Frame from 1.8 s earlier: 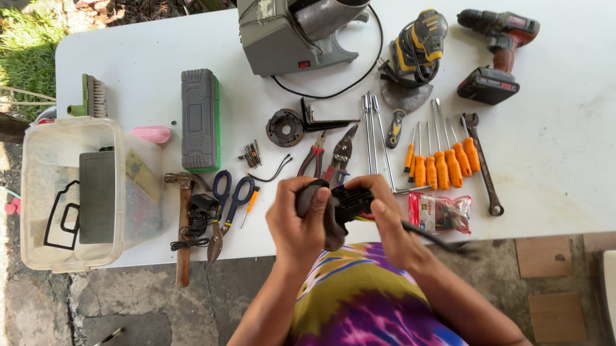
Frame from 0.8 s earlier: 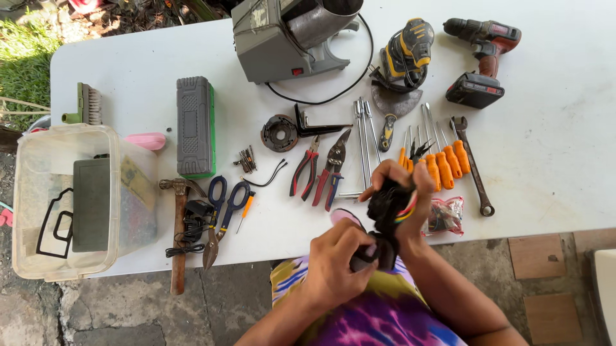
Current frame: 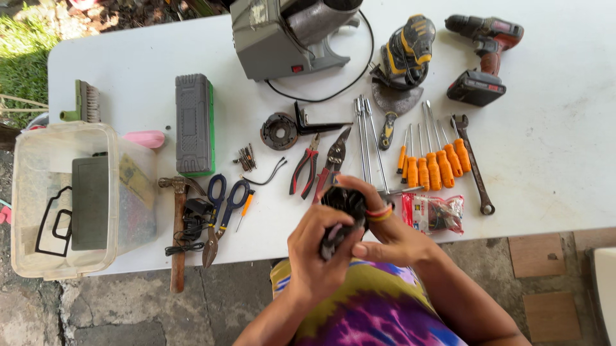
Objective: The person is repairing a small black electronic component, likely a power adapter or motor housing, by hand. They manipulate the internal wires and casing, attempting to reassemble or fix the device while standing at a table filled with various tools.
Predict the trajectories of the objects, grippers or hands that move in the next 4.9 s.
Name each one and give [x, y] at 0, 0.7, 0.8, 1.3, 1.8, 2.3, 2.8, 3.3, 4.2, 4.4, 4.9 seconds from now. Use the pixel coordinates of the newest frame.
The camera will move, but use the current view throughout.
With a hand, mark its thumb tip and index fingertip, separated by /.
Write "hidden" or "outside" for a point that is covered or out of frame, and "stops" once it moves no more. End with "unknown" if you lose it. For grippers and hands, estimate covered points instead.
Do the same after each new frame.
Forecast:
black finned voltage regulator with wires: [345, 204] [358, 231] [359, 237] [350, 226] [355, 204] [361, 206] [363, 209] [364, 217] [375, 200] [375, 202] [366, 204]
dark wiping cloth with pink end: [335, 237] [333, 238] [326, 239] [313, 244] [308, 219] [331, 234] [321, 215] [349, 226] [314, 236] [322, 241] [326, 249]
left hand: [356, 227]/[343, 219] [354, 230]/[351, 216] [345, 231]/[341, 215] [336, 238]/[334, 226] [320, 209]/[314, 203] [352, 222]/[337, 219] [327, 197]/[314, 198] [368, 216]/[355, 211] [337, 227]/[321, 222] [342, 236]/[332, 222] [344, 232]/[340, 220]
right hand: [357, 251]/[343, 180] [348, 266]/[328, 202] [351, 266]/[329, 215] [361, 262]/[331, 207] [353, 226]/[363, 187] [362, 210]/[375, 198] [360, 220]/[367, 202] [351, 238]/[349, 224] [374, 231]/[385, 180] [367, 233]/[379, 175] [358, 234]/[371, 174]

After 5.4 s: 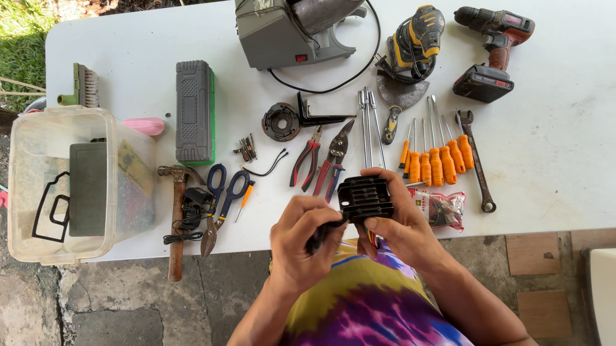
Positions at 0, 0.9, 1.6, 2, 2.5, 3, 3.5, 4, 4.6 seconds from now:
black finned voltage regulator with wires: [366, 198] [357, 203] [352, 208] [376, 192] [382, 211] [378, 208] [375, 212] [369, 209] [367, 212]
dark wiping cloth with pink end: [322, 234] [330, 235] [331, 228] [329, 229] [327, 235] [328, 243] [316, 227] stops
left hand: [344, 223]/[336, 215] [344, 219]/[348, 209] [345, 209]/[348, 201] [338, 220]/[333, 214] [341, 227]/[334, 225] [356, 244]/[348, 231] [354, 242]/[351, 239] stops
right hand: [371, 223]/[365, 177] [364, 224]/[352, 185] [356, 234]/[345, 192] [384, 212]/[375, 168] [411, 233]/[372, 178] [383, 239]/[382, 176] [378, 244]/[376, 182] [377, 239]/[369, 180] [377, 241]/[365, 183]

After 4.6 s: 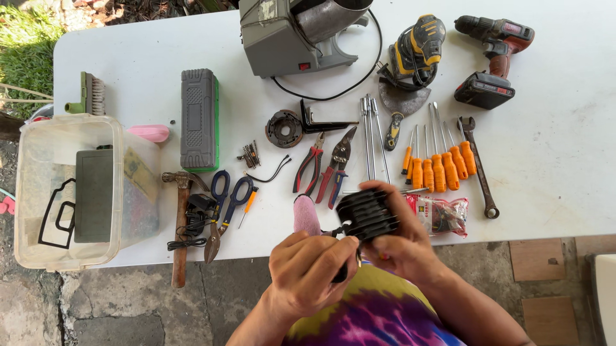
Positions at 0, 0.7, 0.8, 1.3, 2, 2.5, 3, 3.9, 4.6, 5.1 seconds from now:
black finned voltage regulator with wires: [368, 214] [370, 211] [369, 212] [374, 209] [360, 216] [365, 214] [368, 212] [352, 218] [347, 219] [359, 220]
dark wiping cloth with pink end: [314, 231] [314, 228] [314, 230] [316, 231] [313, 224] [316, 228] [315, 228] [307, 224] [332, 244] [321, 238]
right hand: [378, 244]/[366, 185] [378, 244]/[368, 183] [380, 241]/[367, 183] [385, 240]/[370, 181] [374, 245]/[363, 187] [374, 244]/[364, 184] [377, 241]/[366, 185] [359, 250]/[349, 192] [351, 257]/[339, 198] [354, 251]/[352, 191]

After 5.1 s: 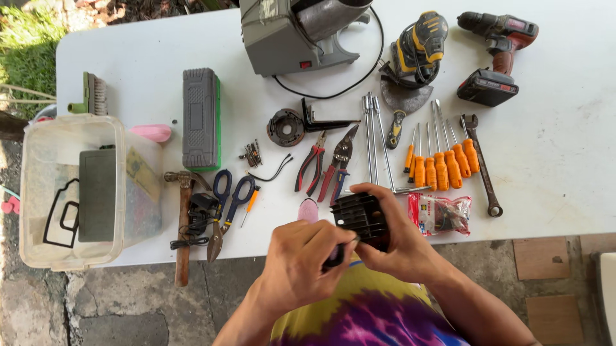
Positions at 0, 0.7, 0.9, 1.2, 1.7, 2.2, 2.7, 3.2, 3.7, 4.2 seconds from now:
black finned voltage regulator with wires: [361, 219] [360, 221] [352, 212] [350, 211] [357, 213] [356, 210] [354, 212] [352, 213] [356, 211] [370, 209]
dark wiping cloth with pink end: [322, 237] [323, 236] [326, 227] [324, 227] [315, 214] [314, 204] [310, 205] [311, 205] [308, 206] [319, 239]
left hand: [354, 248]/[347, 240] [354, 248]/[350, 240] [359, 250]/[361, 241] [355, 245]/[355, 235] [347, 246]/[353, 232] [347, 247]/[360, 230] [349, 252]/[362, 237] [350, 254]/[362, 238] [348, 256]/[361, 235] [347, 235]/[335, 238]
right hand: [356, 251]/[354, 191] [352, 249]/[353, 190] [347, 251]/[348, 190] [348, 248]/[347, 189] [345, 244]/[349, 186] [344, 246]/[348, 187] [346, 249]/[347, 191] [346, 252]/[345, 193] [350, 252]/[350, 191] [363, 241]/[366, 181]

